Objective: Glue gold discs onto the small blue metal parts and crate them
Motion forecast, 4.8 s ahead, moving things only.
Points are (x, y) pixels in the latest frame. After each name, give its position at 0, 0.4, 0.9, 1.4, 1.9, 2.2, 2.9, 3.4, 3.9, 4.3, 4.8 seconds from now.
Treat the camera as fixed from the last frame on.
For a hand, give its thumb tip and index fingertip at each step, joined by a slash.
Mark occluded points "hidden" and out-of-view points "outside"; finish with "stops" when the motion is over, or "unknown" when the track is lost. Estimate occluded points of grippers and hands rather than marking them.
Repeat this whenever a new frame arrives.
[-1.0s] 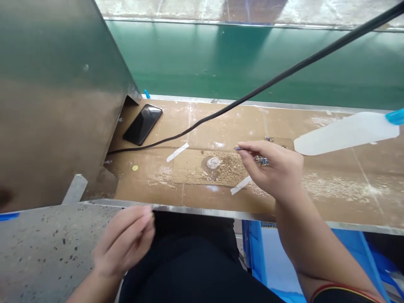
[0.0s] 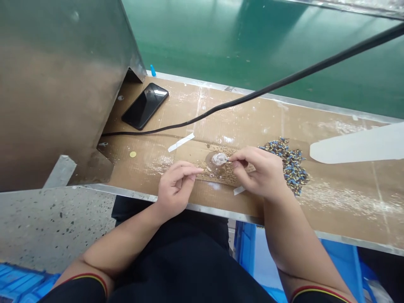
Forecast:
small blue metal part: (229, 161) (228, 160) (227, 162) (227, 161) (226, 161) (226, 162) (235, 162) (209, 181) (202, 179) stops
left hand: (196, 173)/(206, 173) (195, 174)/(206, 174) (195, 175)/(206, 174) (195, 175)/(205, 174) (198, 176)/(206, 173) (197, 175)/(205, 174) (196, 174)/(197, 164) (194, 174)/(193, 172) (199, 176)/(197, 176) (197, 177)/(199, 176) (199, 179)/(202, 177)
right hand: (237, 161)/(231, 164) (237, 159)/(231, 164) (234, 163)/(228, 166) (236, 161)/(229, 164) (234, 160)/(227, 165) (235, 161)/(228, 165) (245, 164)/(235, 167) (213, 186)/(209, 183) (206, 186)/(202, 184) stops

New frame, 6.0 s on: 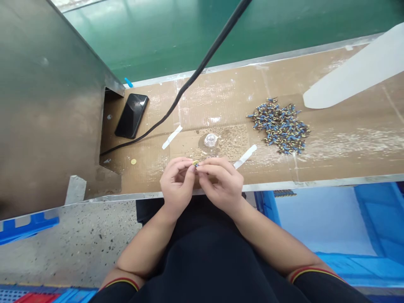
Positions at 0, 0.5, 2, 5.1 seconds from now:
small blue metal part: (197, 166) (290, 184) (324, 192) hidden
small gold disc: (194, 162) (295, 179) (327, 190) hidden
left hand: (194, 165)/(195, 164) (230, 181)/(239, 178) (226, 169)/(235, 171) (129, 225)/(127, 240)
right hand: (203, 169)/(196, 169) (301, 188)/(303, 185) (331, 197)/(324, 189) (219, 122)/(223, 118)

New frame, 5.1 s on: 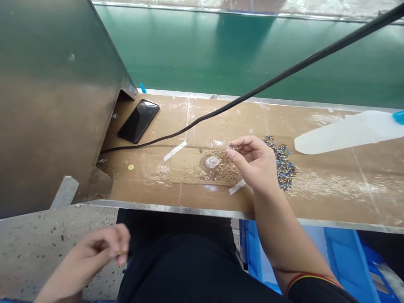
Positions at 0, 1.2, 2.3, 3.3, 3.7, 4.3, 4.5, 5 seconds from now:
small blue metal part: (229, 149) (218, 165) (218, 165) (213, 175) (202, 186) (196, 181) stops
small gold disc: (118, 253) (195, 182) (193, 181) (189, 177) (189, 180) (193, 179) stops
left hand: (119, 242)/(110, 257) (195, 183)/(198, 180) (192, 179)/(197, 177) (192, 179)/(193, 169) (189, 178)/(194, 176) (194, 180)/(193, 179) stops
right hand: (228, 151)/(231, 147) (224, 166)/(218, 167) (224, 163)/(218, 167) (216, 177)/(213, 173) (207, 191)/(202, 187) (201, 188)/(196, 188) stops

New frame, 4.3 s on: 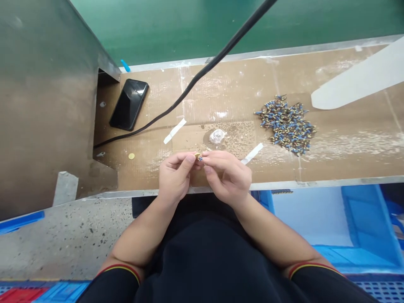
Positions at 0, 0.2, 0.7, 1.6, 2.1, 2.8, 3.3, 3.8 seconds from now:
small blue metal part: (200, 157) (200, 159) (200, 157) (205, 160) (214, 166) (313, 191) (298, 186) (296, 188)
small gold disc: (197, 156) (198, 156) (198, 154) (203, 157) (211, 161) (315, 189) (299, 183) (297, 185)
left hand: (198, 155)/(196, 156) (199, 155)/(197, 158) (196, 158)/(199, 157) (200, 161)/(201, 157) (206, 165)/(210, 164) (211, 166)/(211, 168) stops
right hand: (207, 164)/(201, 163) (207, 164)/(201, 163) (206, 164)/(200, 161) (211, 165)/(207, 164) (218, 170)/(217, 168) (317, 194)/(312, 192) (292, 185)/(296, 189) (292, 187)/(294, 188)

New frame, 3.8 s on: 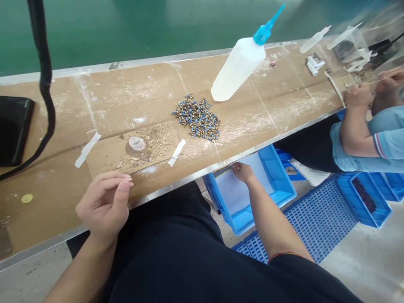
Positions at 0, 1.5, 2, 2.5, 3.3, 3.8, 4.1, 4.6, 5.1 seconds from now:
small blue metal part: hidden hidden hidden (133, 126) (137, 146) (136, 148) stops

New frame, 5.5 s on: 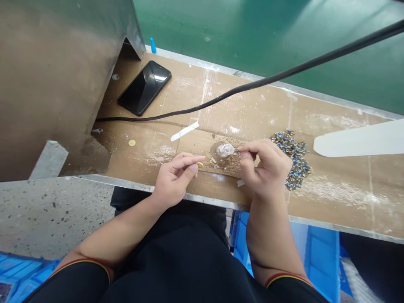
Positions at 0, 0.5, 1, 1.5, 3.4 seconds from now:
small blue metal part: (237, 151) (212, 174) (209, 170) (210, 170) (279, 215)
small gold disc: (199, 165) (200, 163) (204, 164) (207, 165) (281, 213)
left hand: (198, 166)/(206, 160) (201, 165)/(204, 160) (207, 166)/(205, 162) (206, 167)/(207, 167) (211, 176)/(217, 178)
right hand: (248, 151)/(239, 154) (219, 180)/(215, 177) (214, 177)/(209, 174) (214, 175)/(211, 172) (275, 211)/(279, 217)

